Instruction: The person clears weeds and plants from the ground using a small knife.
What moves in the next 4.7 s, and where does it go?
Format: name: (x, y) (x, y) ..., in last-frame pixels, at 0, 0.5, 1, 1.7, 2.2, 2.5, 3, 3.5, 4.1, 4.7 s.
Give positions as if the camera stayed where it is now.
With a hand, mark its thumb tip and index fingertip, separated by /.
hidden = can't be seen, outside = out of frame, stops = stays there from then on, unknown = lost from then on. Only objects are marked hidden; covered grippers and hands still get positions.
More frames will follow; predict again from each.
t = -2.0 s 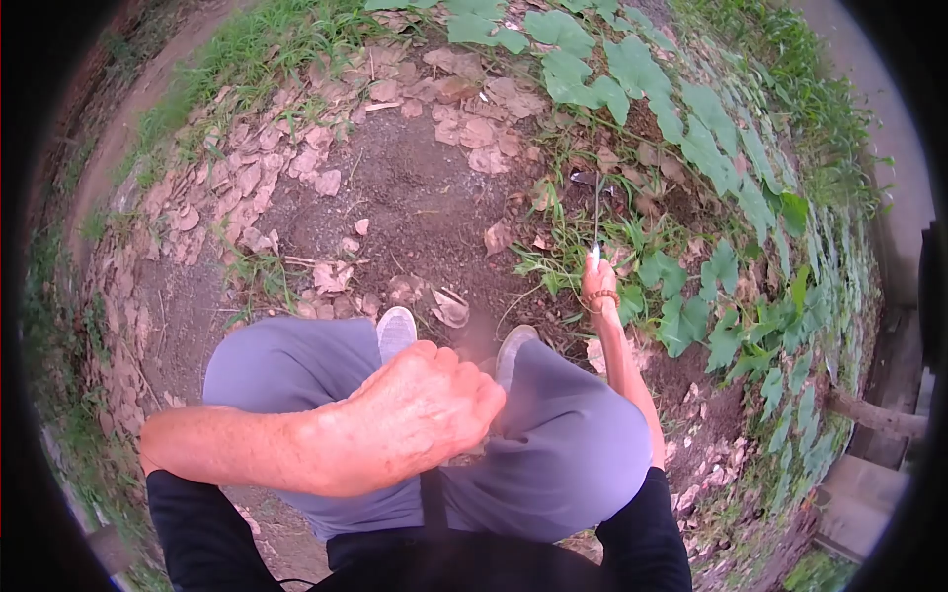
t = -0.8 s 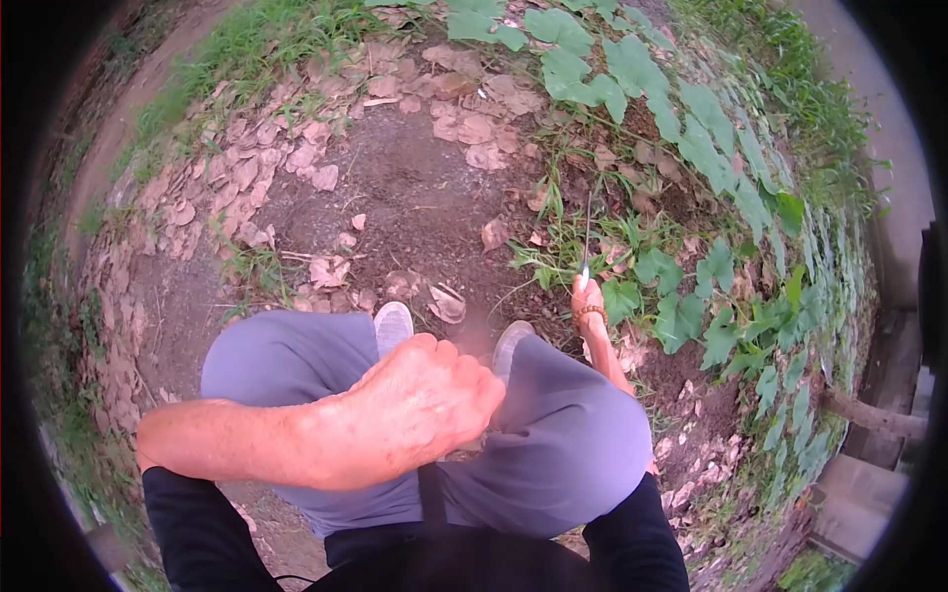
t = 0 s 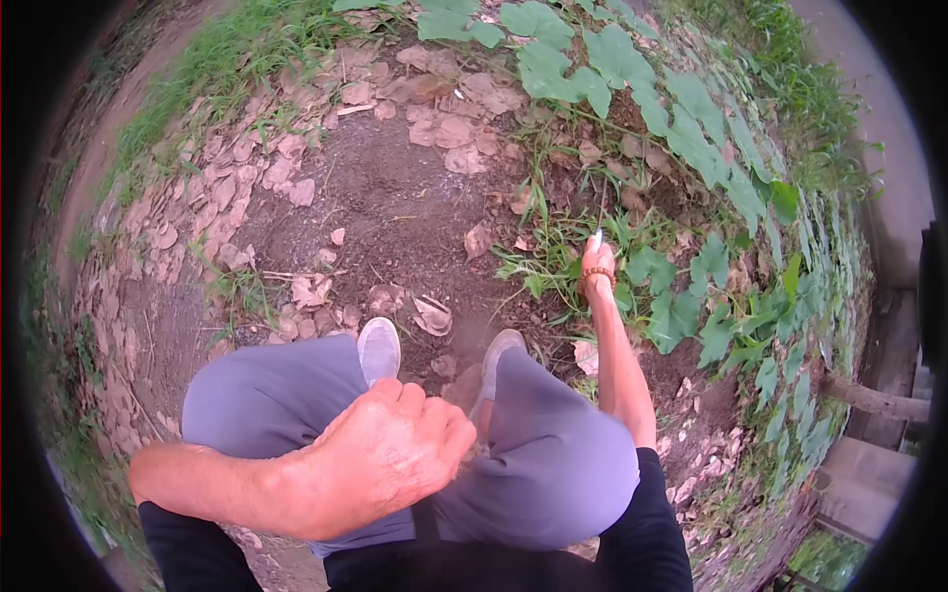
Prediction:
small white-handled weeding knife: (601, 216) (593, 218) (606, 202) (594, 216) (586, 206) (587, 223) (588, 224) (597, 224) (604, 201) (610, 195)
left hand: (412, 456)/(433, 427) (423, 454)/(440, 425) (419, 446)/(432, 420) (423, 450)/(435, 427) (427, 440)/(440, 419) (422, 446)/(436, 418) (421, 448)/(438, 419) (418, 452)/(434, 424) (424, 435)/(435, 415) (425, 436)/(435, 419)
right hand: (591, 235)/(593, 250) (582, 244)/(590, 255) (594, 222)/(598, 238) (585, 243)/(592, 254) (579, 232)/(587, 245) (582, 247)/(587, 259) (584, 250)/(588, 262) (592, 254)/(595, 265) (593, 226)/(598, 238) (601, 217)/(604, 232)

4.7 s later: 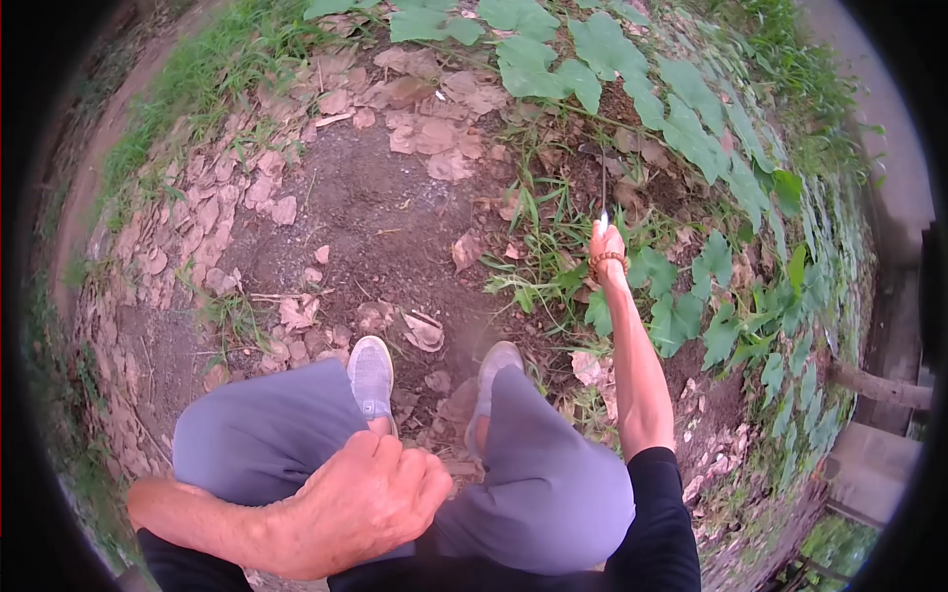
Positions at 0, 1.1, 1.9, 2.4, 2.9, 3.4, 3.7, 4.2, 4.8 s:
small white-handled weeding knife: (604, 195) (594, 178) (582, 224) (596, 228) (580, 199) (581, 237) (588, 218) (589, 185) (609, 178)
left hand: (403, 484)/(411, 470) (400, 483)/(410, 467) (406, 496)/(420, 467) (403, 493)/(416, 471) (408, 483)/(420, 463) (395, 498)/(415, 465) (397, 492)/(416, 466) (411, 484)/(424, 465) (420, 473)/(432, 457)
right hand: (595, 220)/(600, 234) (581, 200)/(586, 216) (577, 256)/(585, 264) (590, 263)/(593, 270) (576, 225)/(574, 242) (577, 266)/(572, 278) (584, 248)/(581, 264) (585, 208)/(582, 225) (605, 190)/(598, 207)

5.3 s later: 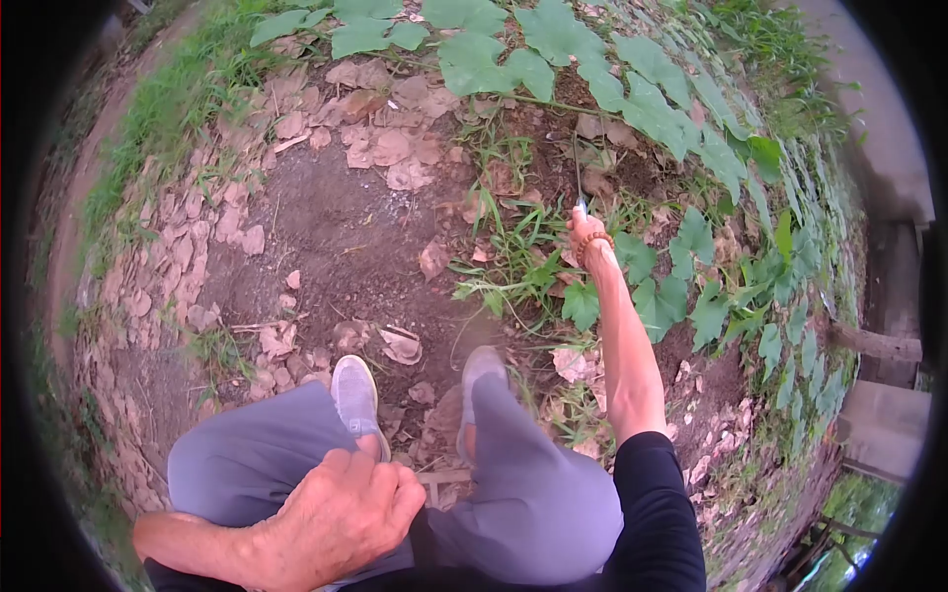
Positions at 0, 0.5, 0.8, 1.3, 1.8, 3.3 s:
small white-handled weeding knife: (579, 182) (569, 190) (563, 157) (570, 150) (562, 170) (559, 157)
right hand: (574, 205)/(568, 225) (567, 215)/(563, 234) (562, 179)/(557, 194) (568, 176)/(562, 190) (562, 196)/(559, 211) (558, 187)/(553, 203)

